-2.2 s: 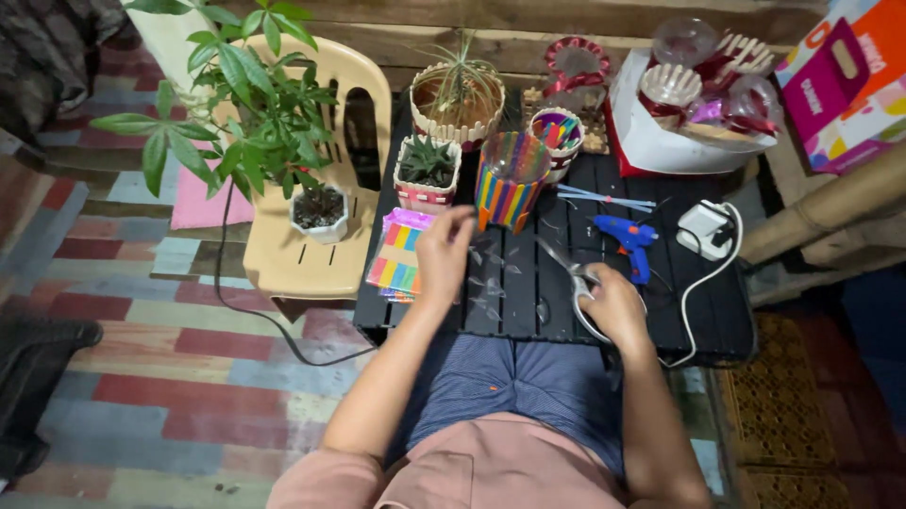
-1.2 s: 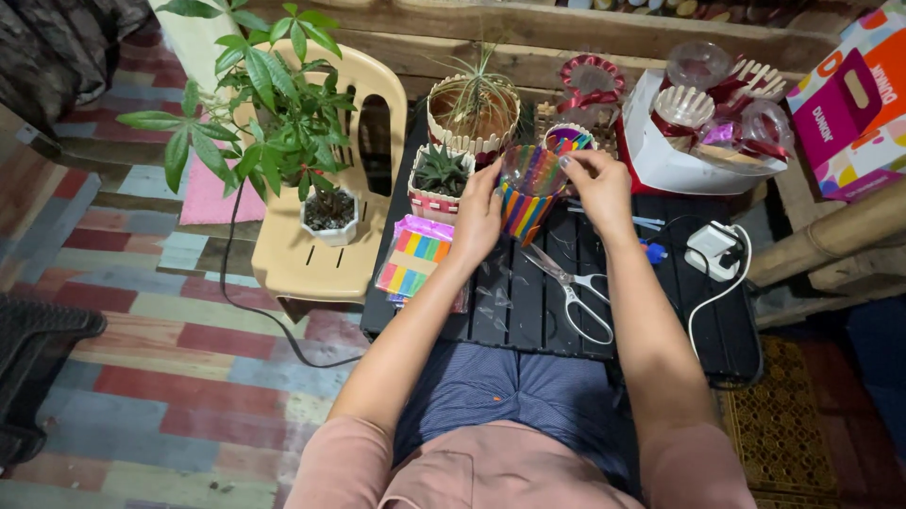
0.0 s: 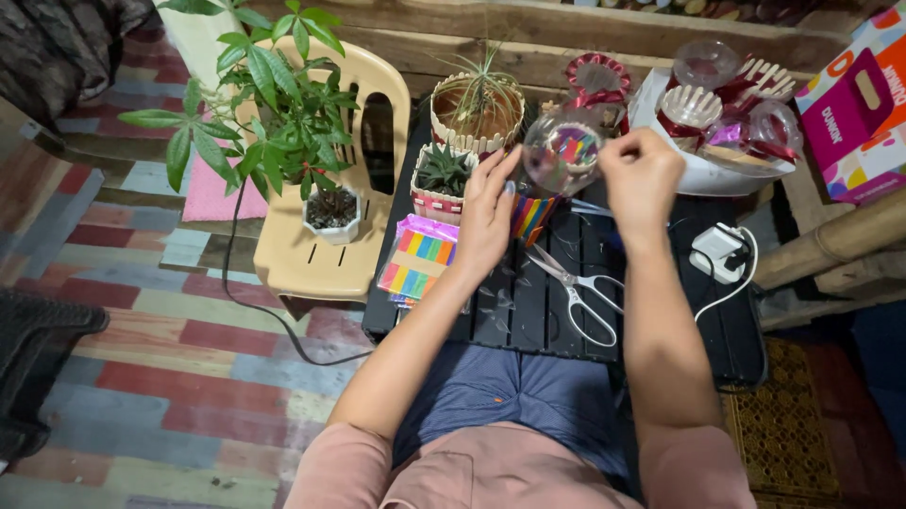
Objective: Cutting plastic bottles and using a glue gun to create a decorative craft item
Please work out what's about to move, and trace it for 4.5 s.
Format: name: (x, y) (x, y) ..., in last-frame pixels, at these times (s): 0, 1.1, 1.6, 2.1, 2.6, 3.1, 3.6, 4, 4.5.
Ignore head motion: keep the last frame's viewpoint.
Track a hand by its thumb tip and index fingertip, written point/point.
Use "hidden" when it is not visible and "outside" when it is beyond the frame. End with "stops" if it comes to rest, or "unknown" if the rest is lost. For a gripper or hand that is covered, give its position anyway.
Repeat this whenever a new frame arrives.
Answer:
clear bottle top with black cap: (562, 153) (533, 141) (533, 145) (529, 156) (531, 159) (541, 153) (538, 150) (532, 154) (533, 155)
left hand: (508, 191)/(519, 150) (523, 113)/(516, 93) (531, 127)/(527, 96) (545, 139)/(541, 108) (542, 145)/(526, 102) (560, 131)/(540, 87) (552, 127)/(540, 103) (542, 144)/(537, 125) (545, 142)/(535, 128)
right hand: (616, 144)/(613, 149) (600, 182)/(600, 167) (559, 181)/(580, 139) (535, 188)/(566, 142) (534, 194)/(564, 147) (538, 189)/(566, 147) (542, 186)/(562, 149) (531, 189)/(561, 148) (532, 192)/(561, 152)

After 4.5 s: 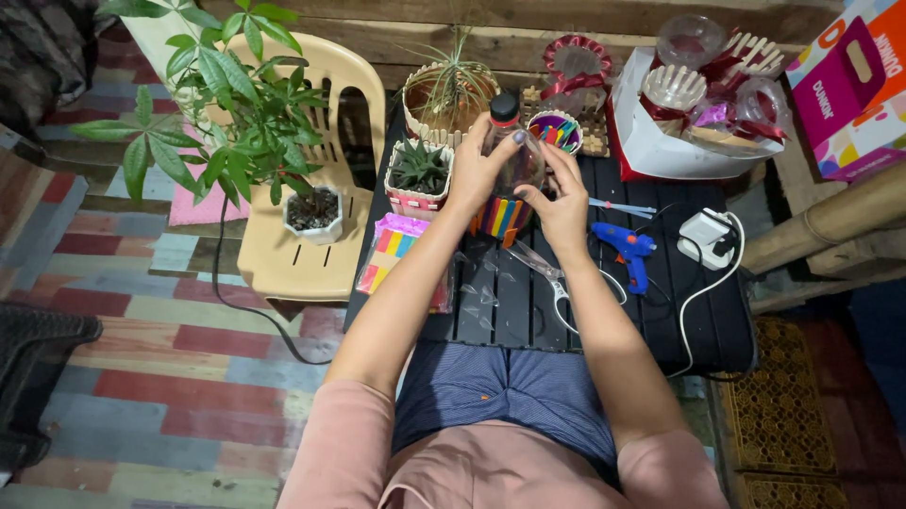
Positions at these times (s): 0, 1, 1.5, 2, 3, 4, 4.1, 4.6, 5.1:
left hand: (525, 134)/(514, 119) (519, 132)/(508, 122) (512, 127)/(507, 119) (513, 131)/(508, 120) (523, 137)/(512, 129) (448, 133)/(462, 101) (461, 177)/(456, 142) (539, 218)/(481, 154) (544, 208)/(488, 132)
right hand: (514, 187)/(542, 143) (510, 184)/(533, 138) (535, 163)/(531, 139) (529, 169)/(532, 139) (533, 178)/(538, 144) (557, 136)/(548, 107) (541, 127)/(535, 91) (495, 143)/(487, 113) (494, 132)/(499, 127)

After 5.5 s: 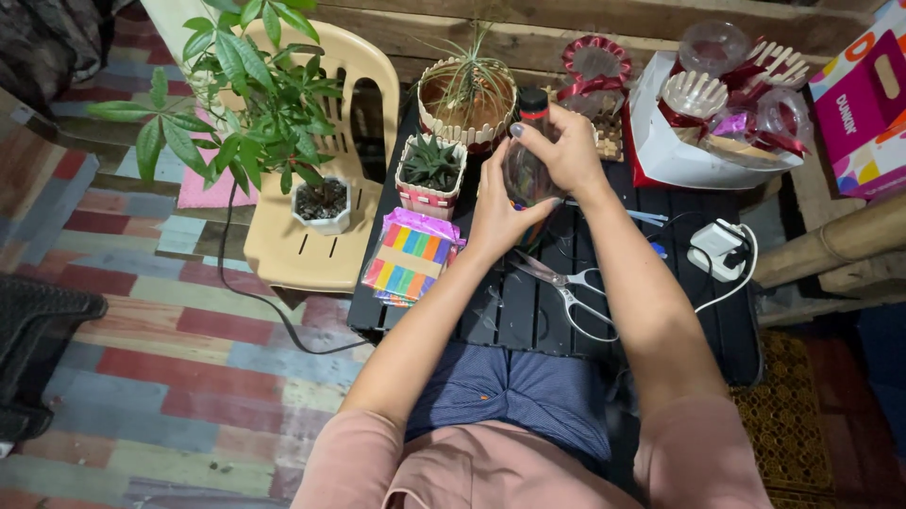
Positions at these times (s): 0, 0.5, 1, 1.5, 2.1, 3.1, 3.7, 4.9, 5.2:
clear bottle top with black cap: (531, 154) (535, 157) (537, 156) (538, 156) (543, 159) (543, 163) (543, 162) (541, 143) (552, 139)
left hand: (555, 201)/(507, 138) (556, 209)/(510, 133) (550, 203)/(511, 134) (548, 199)/(511, 134) (547, 206)/(512, 141) (553, 210)/(516, 152) (553, 210)/(515, 151) (560, 184)/(525, 115) (569, 178)/(523, 107)
right hand: (513, 127)/(521, 127) (521, 131)/(527, 132) (525, 130)/(529, 132) (529, 128)/(533, 129) (527, 132)/(531, 129) (558, 144)/(540, 129) (570, 156)/(574, 147) (583, 160)/(595, 130) (581, 168)/(583, 150)

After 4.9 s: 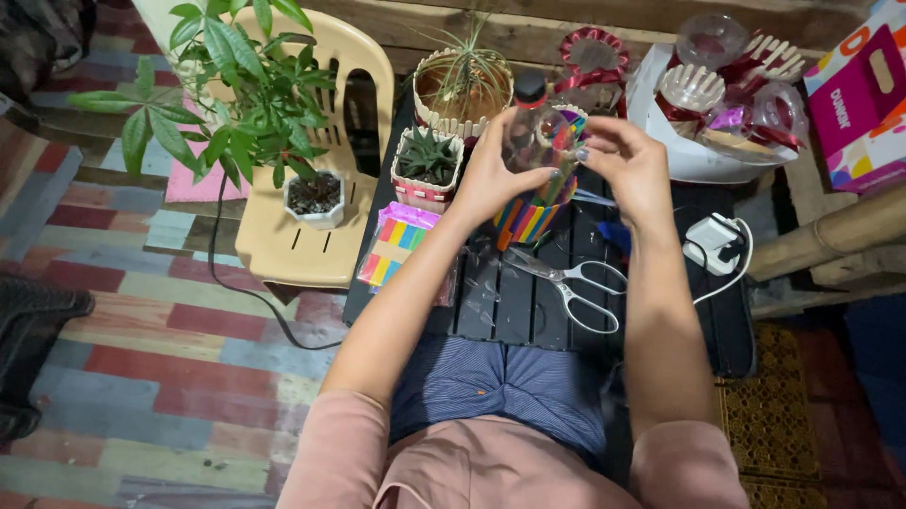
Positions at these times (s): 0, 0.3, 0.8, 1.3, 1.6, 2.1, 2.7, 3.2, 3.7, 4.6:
clear bottle top with black cap: (537, 136) (548, 131) (558, 136) (560, 133) (558, 135) (553, 145) (553, 146) (550, 150) stops
left hand: (556, 178)/(521, 107) (565, 171)/(518, 99) (571, 173)/(535, 124) (575, 155)/(536, 124) (577, 160)/(535, 126) (570, 170)/(529, 131) (572, 175)/(529, 131) (567, 179)/(527, 133) (564, 180)/(528, 134) (567, 192)/(532, 130)
right hand: (579, 153)/(591, 122) (577, 161)/(579, 143) (574, 171)/(579, 139) (574, 173)/(579, 139) (561, 186)/(576, 140) (561, 192)/(577, 144) (563, 190)/(578, 146) (582, 175)/(582, 145) (572, 175)/(578, 147) (569, 179)/(573, 145)

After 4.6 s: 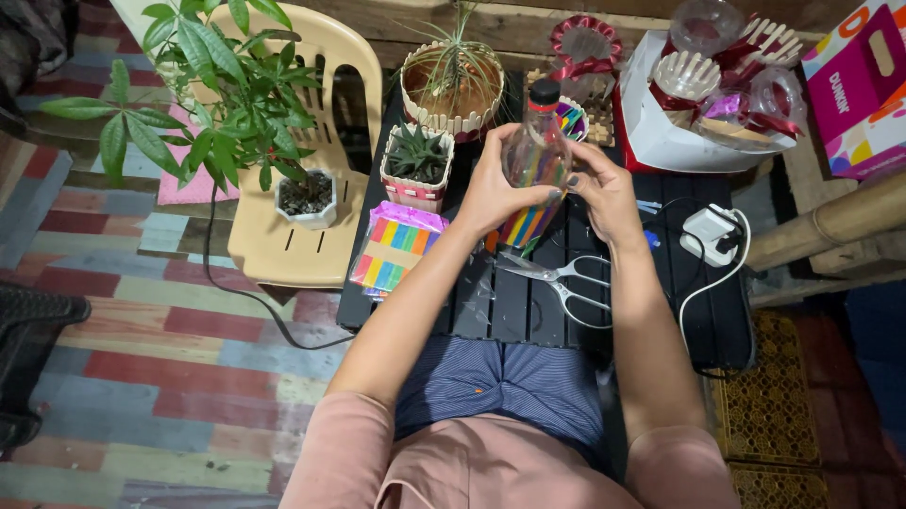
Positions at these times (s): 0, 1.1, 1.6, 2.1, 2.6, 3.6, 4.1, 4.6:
right hand: (561, 174)/(565, 139) (556, 183)/(566, 136) (549, 189)/(576, 140) (592, 184)/(568, 156) (571, 176)/(572, 151) (561, 189)/(570, 154) (549, 198)/(566, 152) (579, 192)/(575, 152)

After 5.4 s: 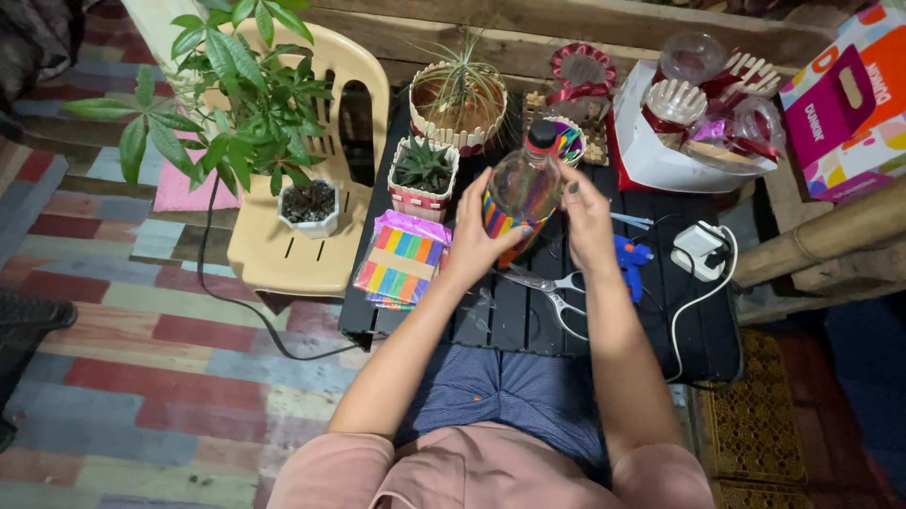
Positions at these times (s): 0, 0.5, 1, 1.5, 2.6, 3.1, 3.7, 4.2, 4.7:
clear bottle top with black cap: (528, 175) (528, 174) (528, 173) (531, 173) (524, 139) (525, 140) (526, 143) (522, 142) (518, 141)
rainbow popsicle-stick container: (512, 223) (514, 221) (514, 220) (515, 221) (510, 190) (507, 198) stops
left hand: (529, 233)/(490, 170) (538, 230)/(493, 168) (538, 230)/(490, 168) (536, 230)/(489, 169) (529, 208)/(468, 154) (462, 247)/(468, 241) (501, 232)/(475, 191) (523, 219)/(470, 182) (522, 219)/(467, 182)
right hand: (565, 181)/(555, 161) (515, 156)/(519, 140) (517, 154)/(521, 141) (587, 132)/(546, 123) (553, 172)/(546, 153) (586, 93)/(589, 67) (528, 115)/(531, 108) (526, 114)/(533, 108) (517, 115)/(528, 107)

